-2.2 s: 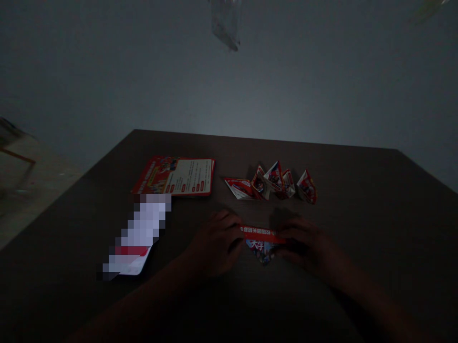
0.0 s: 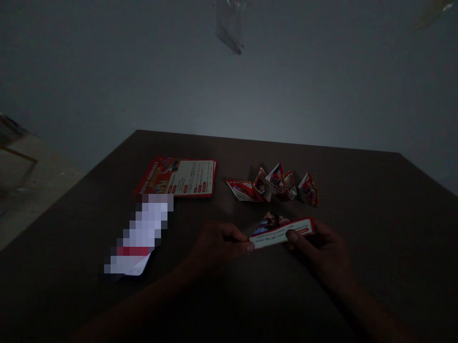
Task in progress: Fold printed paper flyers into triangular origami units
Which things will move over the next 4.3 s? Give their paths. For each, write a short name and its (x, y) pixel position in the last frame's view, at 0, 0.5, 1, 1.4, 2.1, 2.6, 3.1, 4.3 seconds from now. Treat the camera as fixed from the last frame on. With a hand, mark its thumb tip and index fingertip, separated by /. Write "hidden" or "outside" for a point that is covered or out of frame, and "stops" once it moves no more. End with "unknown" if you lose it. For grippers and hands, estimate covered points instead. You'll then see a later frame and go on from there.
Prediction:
folded red and white paper flyer: (276, 232) (275, 229) (275, 225) (278, 237) (281, 252) (271, 228) (269, 227) (262, 227)
left hand: (253, 248)/(251, 250) (256, 240)/(246, 244) (247, 237)/(243, 243) (243, 246)/(248, 247) (245, 252)/(252, 251) (253, 242)/(247, 247) (254, 240)/(244, 243) (247, 232)/(240, 237)
right hand: (288, 232)/(288, 229) (282, 235)/(287, 237) (300, 225)/(296, 224) (307, 231)/(292, 223) (297, 238)/(288, 235) (294, 224)/(291, 220) (299, 232)/(302, 230) (289, 237)/(282, 230)

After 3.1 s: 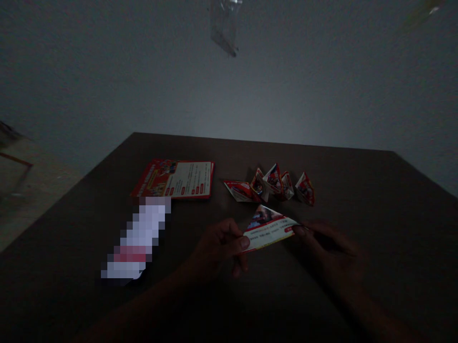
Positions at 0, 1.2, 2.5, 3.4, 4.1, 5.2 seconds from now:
folded red and white paper flyer: (267, 228) (259, 228) (256, 233) (250, 243) (256, 242) (265, 246)
left hand: (252, 241)/(242, 243) (245, 232)/(237, 238) (251, 260)/(260, 253) (257, 250)/(253, 255) (246, 234)/(241, 246) (247, 239)/(244, 250)
right hand: (296, 232)/(299, 230) (286, 237)/(280, 230) (270, 260)/(268, 255) (266, 255)/(259, 261) (270, 250)/(268, 258) (282, 244)/(274, 244)

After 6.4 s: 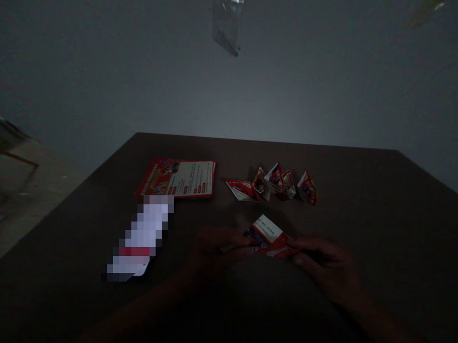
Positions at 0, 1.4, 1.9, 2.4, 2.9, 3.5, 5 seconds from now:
folded red and white paper flyer: (270, 238) (265, 245) (268, 251) (265, 251) (265, 260) (265, 263) (264, 286)
left hand: (252, 250)/(257, 246) (255, 251)/(259, 238) (255, 252)/(258, 249) (256, 253)/(256, 251) (263, 259)/(259, 274) (262, 260)/(259, 275) (267, 263)/(257, 281)
right hand: (289, 258)/(290, 244) (276, 256)/(273, 256) (277, 260)/(276, 255) (279, 253)/(281, 248) (277, 253)/(276, 231) (277, 247)/(279, 240) (266, 271)/(276, 289)

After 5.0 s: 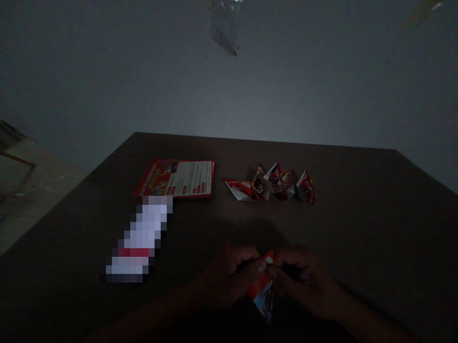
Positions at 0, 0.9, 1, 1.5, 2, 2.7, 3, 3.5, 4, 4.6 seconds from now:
folded red and white paper flyer: (263, 286) (255, 275) (256, 275) (254, 270) (252, 266) (257, 261) (253, 253) (268, 252) (265, 267) (263, 292)
left hand: (266, 263)/(256, 281) (255, 246)/(247, 266) (255, 246)/(248, 266) (252, 241)/(246, 260) (250, 236)/(244, 256) (249, 234)/(242, 246) (243, 231)/(241, 245) (262, 258)/(265, 271) (264, 261)/(256, 277) (267, 274)/(254, 290)
right hand: (265, 271)/(276, 289) (261, 283)/(278, 309) (260, 284)/(279, 309) (259, 293)/(279, 315) (260, 294)/(278, 315) (280, 254)/(285, 280) (267, 281)/(266, 254) (277, 259)/(272, 256) (274, 269)/(285, 292) (267, 282)/(280, 300)

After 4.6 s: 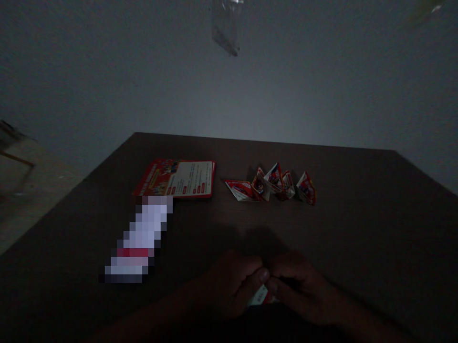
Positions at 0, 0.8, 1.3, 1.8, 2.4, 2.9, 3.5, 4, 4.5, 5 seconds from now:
folded red and white paper flyer: (263, 293) (270, 268) (269, 264) (271, 258) (270, 251) (265, 264) (268, 249) (271, 248) (271, 252) (272, 255)
left hand: (267, 275)/(254, 291) (265, 267)/(253, 286) (263, 262)/(250, 282) (263, 263)/(251, 282) (258, 255)/(253, 273) (260, 257)/(249, 273) (250, 261)/(249, 276) (254, 252)/(252, 272) (258, 254)/(255, 274) (258, 259)/(252, 278)
right hand: (267, 284)/(280, 301) (278, 263)/(281, 286) (279, 259)/(280, 279) (281, 257)/(282, 275) (279, 258)/(283, 278) (272, 276)/(272, 289) (280, 253)/(278, 272) (280, 258)/(280, 276) (279, 261)/(280, 282) (281, 257)/(284, 283)

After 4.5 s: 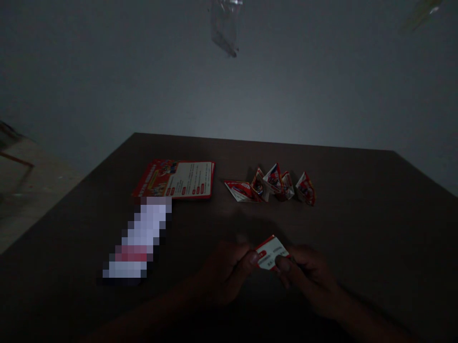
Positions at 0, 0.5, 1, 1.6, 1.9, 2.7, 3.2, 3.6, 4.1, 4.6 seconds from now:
folded red and white paper flyer: (270, 252) (271, 255) (267, 245) (264, 245) (266, 253) (261, 263) (264, 266) (267, 269) (268, 270) (262, 267)
left hand: (257, 255)/(254, 275) (258, 260)/(251, 279) (251, 245)/(247, 273) (246, 241)/(245, 267) (244, 240)/(247, 257) (248, 250)/(244, 275) (257, 261)/(255, 283) (257, 260)/(257, 283) (259, 265)/(259, 285) (258, 256)/(251, 273)
right hand: (279, 262)/(279, 283) (281, 258)/(284, 284) (278, 254)/(275, 237) (277, 255)/(278, 248) (285, 263)/(276, 263) (270, 266)/(266, 257) (270, 266)/(265, 262) (270, 264)/(268, 258) (272, 266)/(269, 259) (273, 276)/(263, 257)

